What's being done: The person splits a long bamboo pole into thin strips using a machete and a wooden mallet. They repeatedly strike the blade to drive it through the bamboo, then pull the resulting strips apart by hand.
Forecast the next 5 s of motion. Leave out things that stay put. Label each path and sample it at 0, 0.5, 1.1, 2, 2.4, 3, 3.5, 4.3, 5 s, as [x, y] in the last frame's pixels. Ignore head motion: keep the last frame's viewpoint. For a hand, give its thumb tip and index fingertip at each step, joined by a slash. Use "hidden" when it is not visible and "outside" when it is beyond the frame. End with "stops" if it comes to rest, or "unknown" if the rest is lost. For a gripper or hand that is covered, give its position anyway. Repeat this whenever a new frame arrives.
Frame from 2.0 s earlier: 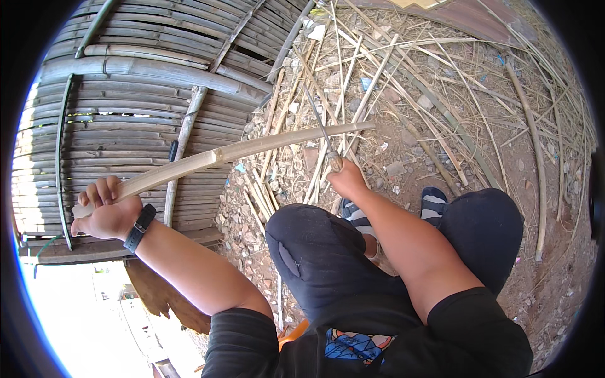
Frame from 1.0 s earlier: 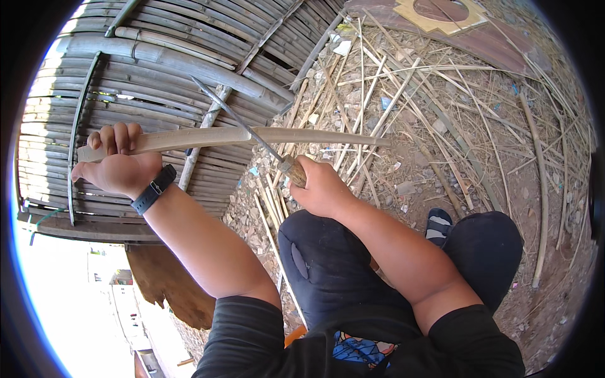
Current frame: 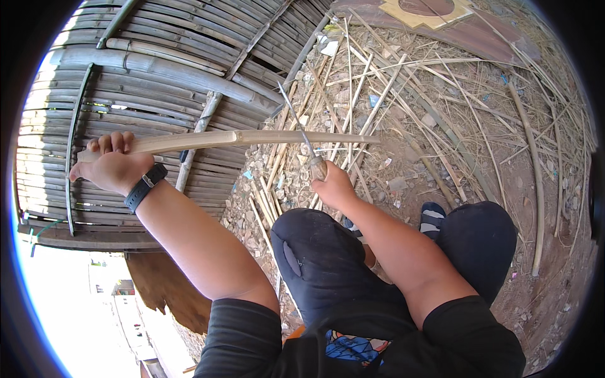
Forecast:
long flat bamboo strip: [238, 138] [243, 141] [244, 147] [245, 169] [246, 169] [252, 170] [251, 175] [256, 168] [251, 174]
machete with wooden handle: [304, 135] [331, 143] [305, 146] [335, 152] [349, 152] [340, 148] [311, 149] [366, 159] [306, 159]
left hand: [67, 181]/[96, 145] [65, 181]/[93, 148] [69, 187]/[96, 159] [97, 226]/[115, 205] [95, 230]/[113, 210] [102, 230]/[114, 228] [104, 237]/[115, 237] [104, 236]/[114, 233] [100, 241]/[117, 229]
right hand: [310, 183]/[315, 172] [330, 184]/[334, 177] [323, 190]/[329, 183] [339, 194]/[343, 190] [347, 191]/[351, 188] [346, 188]/[351, 184] [331, 191]/[334, 185] [357, 190]/[362, 184] [343, 194]/[343, 186]

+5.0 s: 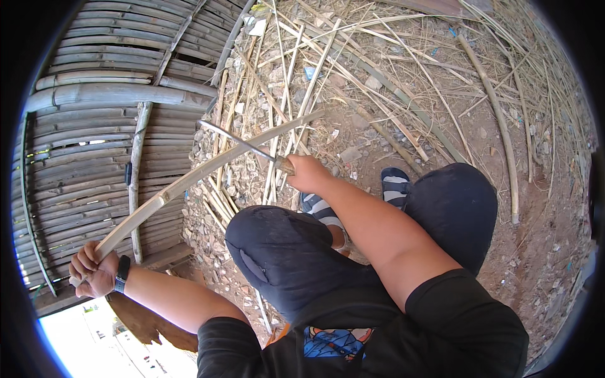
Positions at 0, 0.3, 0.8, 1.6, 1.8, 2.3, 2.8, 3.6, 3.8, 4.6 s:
machete with wooden handle: [249, 146] [311, 137] [317, 141] [253, 156] [298, 132] [305, 136] [320, 140] [239, 152] [269, 152] [263, 146]
left hand: [73, 295]/[81, 278] [68, 292]/[75, 269] [61, 291]/[67, 261] [70, 291]/[76, 263] [71, 290]/[77, 260] [71, 289]/[78, 258] [71, 290]/[78, 259] [66, 289]/[73, 258] [59, 286]/[67, 253] [65, 285]/[72, 253]
right hand: [296, 176]/[294, 167] [316, 174]/[319, 167] [321, 174]/[326, 170] [298, 182]/[300, 175] [310, 172]/[312, 167] [318, 172]/[322, 169] [324, 178]/[327, 173] [273, 186]/[273, 177] [291, 183]/[291, 175] [288, 185]/[289, 178]

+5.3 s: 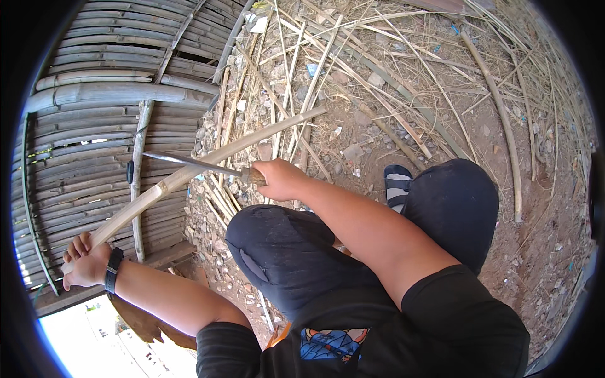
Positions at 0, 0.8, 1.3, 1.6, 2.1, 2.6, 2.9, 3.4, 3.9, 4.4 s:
long flat bamboo strip: [189, 172] [173, 200] [129, 255] [120, 257] [80, 169] hidden hidden [170, 41] [199, 145] [201, 142]
machete with wooden handle: [208, 166] [241, 140] [187, 37] [160, 80] [192, 13] hidden hidden hidden [210, 136] [210, 65]
left hand: [62, 288]/[69, 254] [82, 305]/[84, 272] [90, 344]/[85, 313] [72, 347]/[72, 320] unknown
right hand: [270, 186]/[268, 175] [277, 176]/[280, 164] [247, 140]/[252, 113] [243, 174]/[230, 135] [245, 127]/[252, 96] outside unknown

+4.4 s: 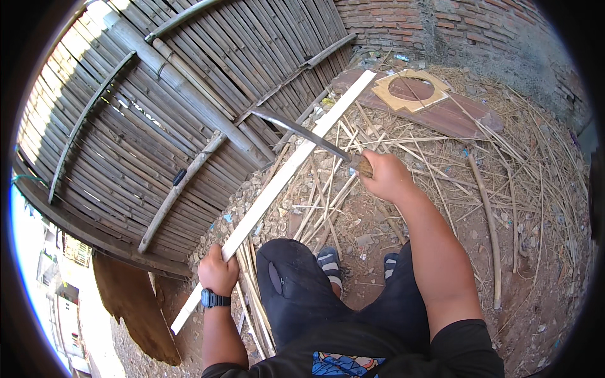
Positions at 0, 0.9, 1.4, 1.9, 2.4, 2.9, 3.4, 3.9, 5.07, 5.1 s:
long flat bamboo strip: [279, 181] [282, 182] [276, 185] [279, 180] [286, 178] [275, 202] [277, 192] [275, 183] [273, 197] [274, 198]
machete with wooden handle: [314, 139] [295, 174] [326, 130] [314, 142] [307, 155] [309, 161] [317, 144] [300, 162] [337, 129] [346, 124]
left hand: [228, 254]/[223, 257] [227, 256]/[222, 257] [230, 257]/[224, 259] [243, 251]/[236, 260] [255, 262]/[253, 271] [232, 263]/[227, 266] [229, 263]/[224, 263] [223, 263]/[218, 263] [217, 270]/[213, 269] [217, 270]/[213, 269]
right hand: [360, 181]/[362, 169] [356, 192]/[358, 180] [358, 177]/[367, 167] [360, 185]/[366, 175] [353, 189]/[356, 180] [356, 193]/[358, 183] [352, 186]/[359, 178] [351, 189]/[357, 182] [367, 173]/[374, 165] [370, 168]/[377, 161]

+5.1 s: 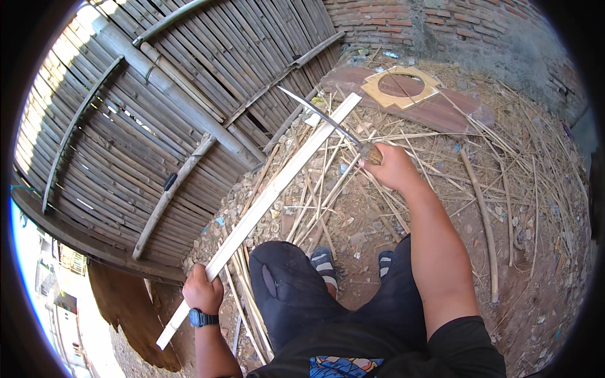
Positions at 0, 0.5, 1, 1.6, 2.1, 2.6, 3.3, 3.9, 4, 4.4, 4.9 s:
long flat bamboo strip: [264, 201] [262, 195] [267, 187] [272, 179] [285, 176] [280, 181] [280, 196] [262, 207] [265, 204] [260, 197] [268, 189]
machete with wooden handle: [334, 124] [327, 122] [287, 173] [266, 213] [267, 218] [269, 222] [293, 170] [335, 121] [313, 139] [307, 139] [317, 134]
left hand: [210, 276]/[206, 275] [206, 281]/[202, 279] [212, 276]/[208, 277] [228, 252]/[223, 254] [245, 245]/[239, 247] [232, 259]/[228, 262] [229, 273]/[223, 279] [216, 282]/[210, 288] [216, 282]/[211, 287] [211, 274]/[208, 273] [216, 263]/[211, 263]
right hand: [359, 168]/[366, 161] [349, 172]/[358, 165] [348, 185]/[354, 175] [329, 207]/[326, 196] [330, 204]/[332, 194] [330, 209]/[328, 199] [352, 185]/[355, 175] [365, 165]/[369, 155] [355, 177]/[358, 167] [355, 177]/[360, 170] [350, 177]/[355, 170]

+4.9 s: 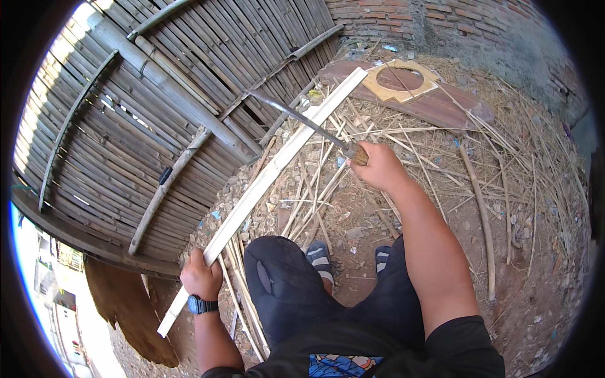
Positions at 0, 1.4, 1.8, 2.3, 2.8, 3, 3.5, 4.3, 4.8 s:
long flat bamboo strip: [263, 182] [266, 185] [259, 192] [256, 193] [248, 193] [263, 190] [262, 198] [257, 191] [265, 187]
machete with wooden handle: [313, 126] [261, 213] [288, 158] [314, 131] [316, 132] [266, 216] [272, 192] [302, 140] [278, 177]
left hand: [209, 259]/[205, 258] [203, 262]/[200, 262] [204, 267]/[200, 267] [205, 271]/[201, 271] [206, 268]/[202, 268] [214, 268]/[210, 267] [213, 271]/[209, 271] [209, 271]/[206, 272] [219, 269]/[214, 273]
right hand: [347, 170]/[352, 164] [330, 205]/[328, 193] [346, 184]/[347, 175] [357, 170]/[362, 161] [355, 173]/[358, 167] [328, 204]/[329, 193] [334, 197]/[334, 189] [354, 170]/[357, 163] [340, 183]/[341, 173]

